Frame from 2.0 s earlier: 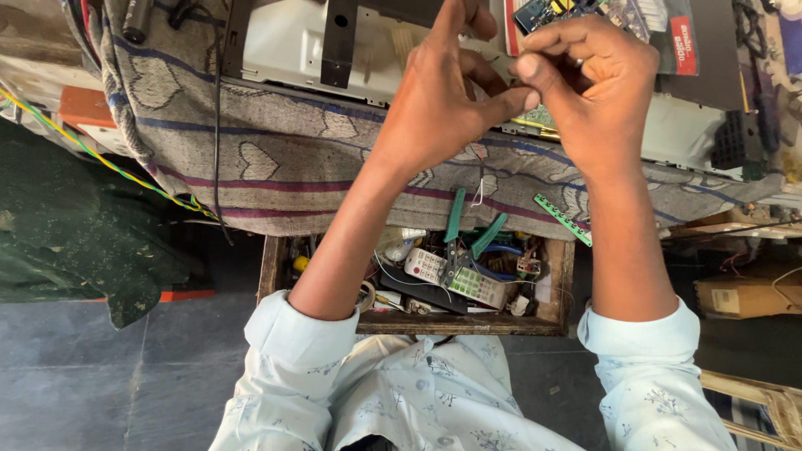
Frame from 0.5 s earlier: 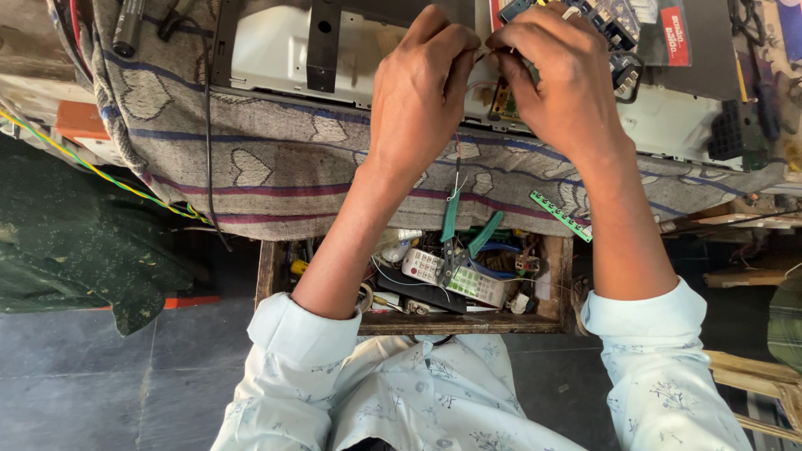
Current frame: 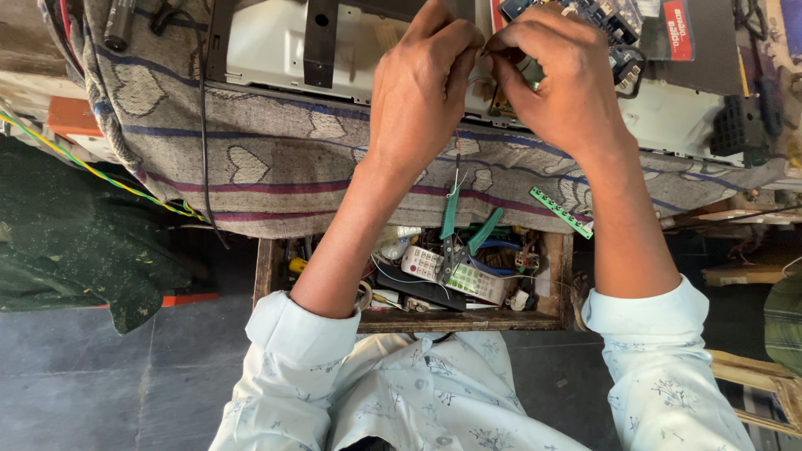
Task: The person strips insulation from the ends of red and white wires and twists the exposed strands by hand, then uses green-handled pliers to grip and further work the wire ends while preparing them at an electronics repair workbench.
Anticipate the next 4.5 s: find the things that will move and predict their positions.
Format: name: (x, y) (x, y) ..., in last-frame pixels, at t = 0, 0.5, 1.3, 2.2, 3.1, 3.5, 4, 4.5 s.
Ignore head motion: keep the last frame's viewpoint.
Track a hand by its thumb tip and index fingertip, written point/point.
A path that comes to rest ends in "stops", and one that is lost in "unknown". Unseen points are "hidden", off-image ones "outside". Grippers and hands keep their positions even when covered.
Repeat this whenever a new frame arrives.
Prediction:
left hand: (472, 47)/(473, 46) (476, 63)/(475, 54) (476, 60)/(479, 48) (481, 66)/(481, 49) (484, 61)/(486, 39) (483, 60)/(484, 32) (483, 54)/(483, 35) (481, 58)/(481, 43)
right hand: (501, 60)/(502, 56) (501, 53)/(501, 62) (522, 54)/(519, 52) (506, 61)/(512, 64) (528, 59)/(520, 60) (504, 75)/(506, 65) (519, 61)/(513, 56) (506, 54)/(504, 60)

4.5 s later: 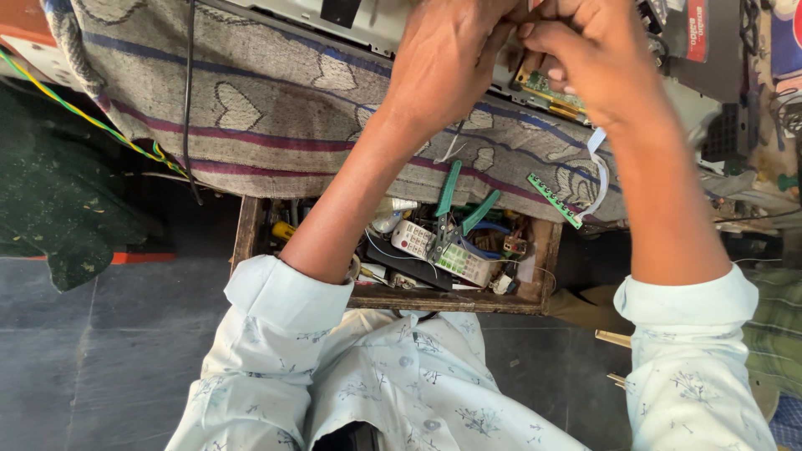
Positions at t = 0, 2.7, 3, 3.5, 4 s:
small round yellow flux tin: hidden outside (573, 41) (541, 23) (537, 26)
thin dark wire with stripped end: (518, 28) (495, 29) (498, 23) stops
left hand: (508, 24)/(513, 6) (490, 21)/outside (494, 21)/outside (496, 20)/outside (498, 15)/outside
right hand: (534, 24)/(531, 31) (739, 125)/outside (552, 75)/(616, 33) (518, 55)/(573, 10) (515, 56)/(566, 19)

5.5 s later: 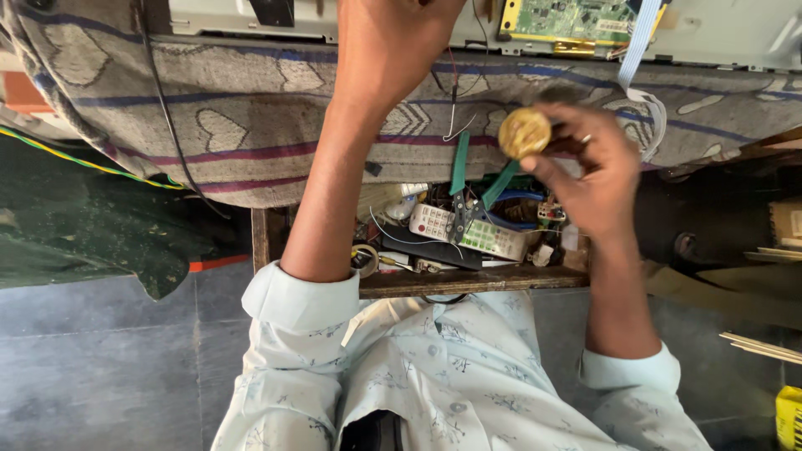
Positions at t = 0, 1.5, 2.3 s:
small round yellow flux tin: (524, 133) (495, 153) (495, 153)
thin dark wire with stripped end: (477, 18) outside outside
left hand: outside/(423, 3) outside outside
right hand: (525, 158)/(553, 111) outside outside

